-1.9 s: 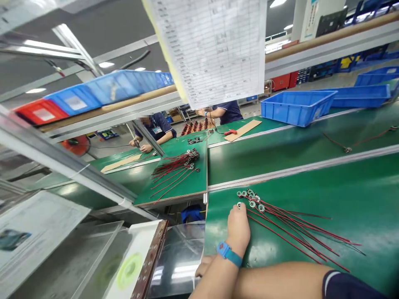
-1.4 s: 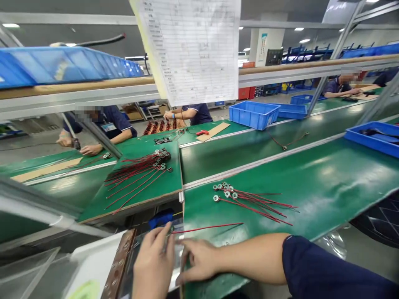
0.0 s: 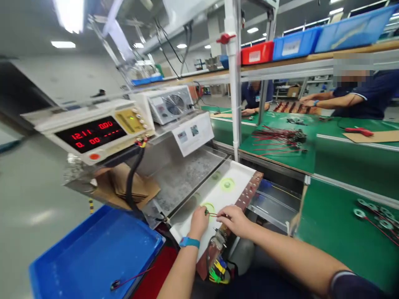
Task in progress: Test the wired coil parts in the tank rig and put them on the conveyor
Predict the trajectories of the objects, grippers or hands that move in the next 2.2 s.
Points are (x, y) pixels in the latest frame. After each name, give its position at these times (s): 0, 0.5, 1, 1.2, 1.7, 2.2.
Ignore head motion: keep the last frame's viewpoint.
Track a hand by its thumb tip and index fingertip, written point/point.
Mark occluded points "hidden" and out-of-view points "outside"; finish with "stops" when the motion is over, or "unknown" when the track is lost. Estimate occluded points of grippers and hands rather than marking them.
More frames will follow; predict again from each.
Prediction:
coil part with red and black wires: (213, 215) (218, 209) (211, 220) (209, 220) (211, 223) (214, 226)
left hand: (207, 214)/(210, 212) (215, 232)/(214, 236) (217, 234)/(212, 236) (216, 235)/(211, 237) (217, 242)/(212, 244) (218, 254)/(214, 256)
right hand: (217, 220)/(218, 221) (216, 231)/(217, 231) (219, 235)/(220, 234) (218, 242)/(219, 242) (218, 245)/(218, 247) (247, 223)/(246, 225)

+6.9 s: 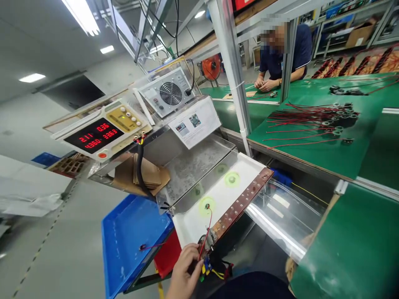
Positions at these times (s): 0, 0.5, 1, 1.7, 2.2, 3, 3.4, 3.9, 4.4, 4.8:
coil part with red and black wires: (209, 224) (213, 223) (211, 229) (202, 233) (204, 231) (200, 232) (202, 233) stops
left hand: (200, 258)/(198, 264) (195, 248)/(193, 255) (201, 262)/(199, 262) (197, 254)/(198, 252) (201, 248)/(200, 250) (198, 259)/(197, 262) (200, 261)/(197, 263) (201, 261)/(198, 261) (201, 263)/(199, 265) (202, 263)/(199, 266)

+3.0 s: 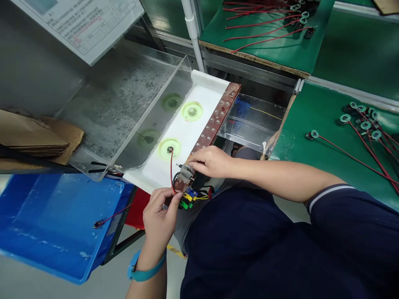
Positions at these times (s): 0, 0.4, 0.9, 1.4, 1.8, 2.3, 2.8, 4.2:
coil part with red and black wires: (171, 170) (174, 170) (174, 169) (178, 170) (178, 170) (179, 169) (180, 170) (176, 169)
right hand: (189, 165)/(188, 167) (190, 157)/(190, 159) stops

